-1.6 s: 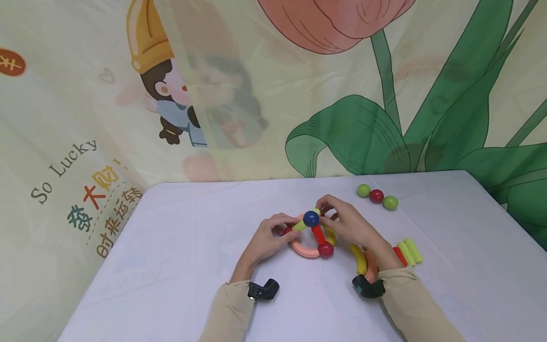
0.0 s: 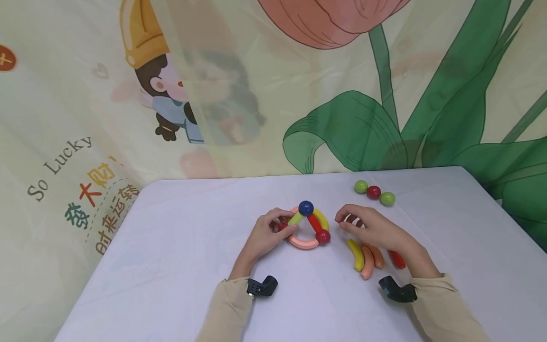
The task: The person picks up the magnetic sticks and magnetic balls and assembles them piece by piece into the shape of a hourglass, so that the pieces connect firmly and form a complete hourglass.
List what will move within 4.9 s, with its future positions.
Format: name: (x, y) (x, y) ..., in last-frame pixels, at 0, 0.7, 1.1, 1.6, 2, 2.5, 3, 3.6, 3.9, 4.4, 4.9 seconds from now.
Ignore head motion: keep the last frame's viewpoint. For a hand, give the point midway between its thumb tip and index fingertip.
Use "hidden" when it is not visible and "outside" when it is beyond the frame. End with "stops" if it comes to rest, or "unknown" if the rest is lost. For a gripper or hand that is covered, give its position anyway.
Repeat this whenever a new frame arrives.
red straight magnetic stick: (397, 259) (397, 259) (397, 259) (397, 259) (399, 258) (402, 257) (401, 256) (399, 261) (400, 261) (400, 248) (386, 219)
lime green straight magnetic stick: (405, 253) (405, 253) (405, 253) (405, 253) (402, 246) hidden hidden hidden hidden hidden (398, 240)
right hand: (338, 226) (366, 234) (379, 243) (391, 253) (389, 255) (389, 255) (388, 252) (383, 255) (384, 257) (388, 242) (383, 214)

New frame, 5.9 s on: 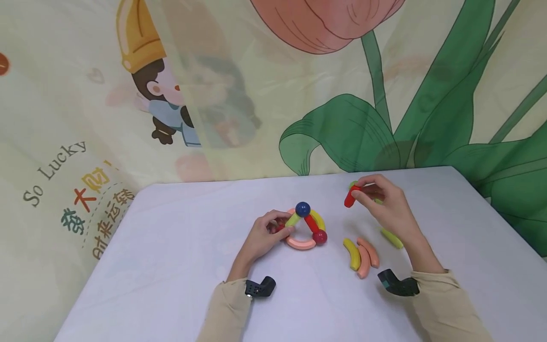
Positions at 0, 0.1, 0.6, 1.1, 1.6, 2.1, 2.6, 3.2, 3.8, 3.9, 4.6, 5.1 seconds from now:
red straight magnetic stick: (351, 197) (348, 196) (331, 192) (320, 191) (311, 193) stops
left hand: (292, 224) (292, 224) (292, 225) (292, 224) (292, 224) (291, 224) (292, 224) (291, 224) (288, 219) (284, 216) (284, 224) (288, 228)
right hand: (355, 190) (351, 190) (334, 187) (325, 184) (315, 186) (324, 186) (353, 194) (391, 208) (398, 235) (397, 237) stops

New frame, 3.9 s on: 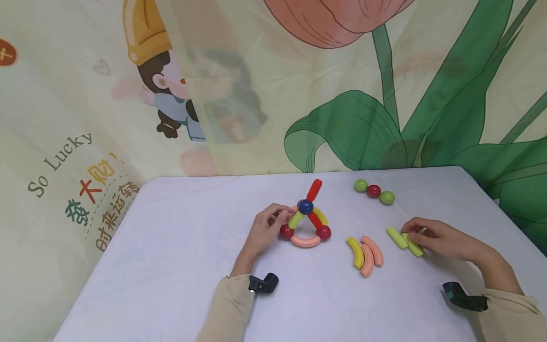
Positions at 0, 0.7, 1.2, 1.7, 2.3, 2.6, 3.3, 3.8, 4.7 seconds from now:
magnetic stick-and-ball assembly with ring base: (305, 224) (310, 224) (312, 224) (309, 223) (307, 228) (306, 230) (309, 233) stops
red straight magnetic stick: (314, 190) (316, 189) (316, 189) (310, 188) (306, 192) (304, 194) (304, 197) stops
lime green straight magnetic stick: (413, 245) (413, 246) (414, 247) (415, 247) (415, 241) (412, 227) (395, 205) (380, 199) (353, 198)
left hand: (288, 213) (288, 221) (292, 226) (292, 229) (292, 216) (292, 218) (292, 224) stops
right hand: (403, 237) (403, 239) (403, 240) (404, 241) (408, 233) (408, 219) (399, 198) (383, 192) (356, 190)

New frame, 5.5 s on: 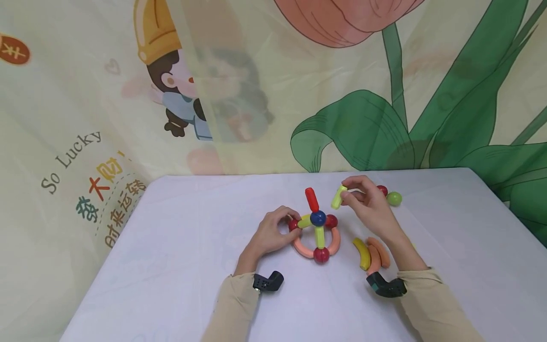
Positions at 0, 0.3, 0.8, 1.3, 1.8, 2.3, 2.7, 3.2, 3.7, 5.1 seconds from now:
lime green straight magnetic stick: (338, 198) (333, 197) (326, 201) stops
left hand: (299, 226) (299, 226) (300, 223) (322, 220) stops
right hand: (343, 189) (338, 189) (330, 192) (325, 194) (328, 192) (346, 186) (364, 179) (384, 182) (388, 194) (391, 189)

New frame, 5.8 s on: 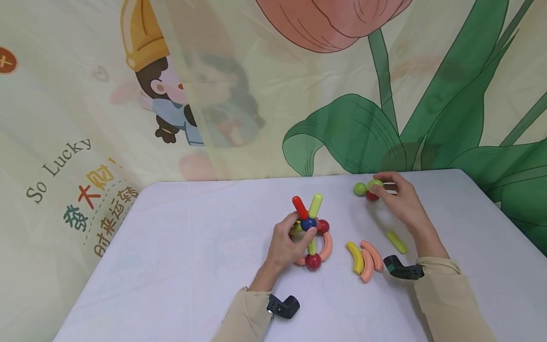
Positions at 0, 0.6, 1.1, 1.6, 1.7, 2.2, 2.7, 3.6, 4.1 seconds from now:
green magnetic ball: (375, 186) (364, 182) (341, 182) (322, 185) (320, 186) (303, 187) (293, 191) stops
right hand: (372, 182) (362, 177) (342, 179) (322, 184) (319, 184) (301, 187) (290, 192) (294, 190) (320, 182)

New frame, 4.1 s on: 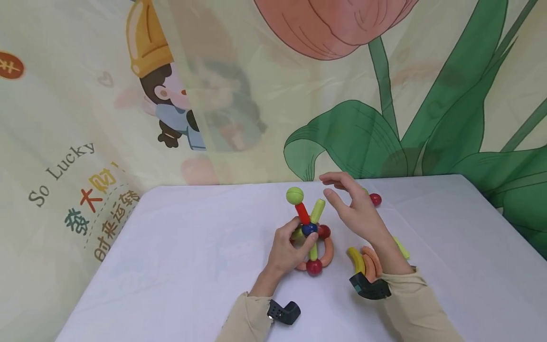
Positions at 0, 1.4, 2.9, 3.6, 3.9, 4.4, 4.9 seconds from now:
right hand: (321, 186) (356, 179) (371, 189) (372, 203) (373, 203) (372, 191) (368, 185)

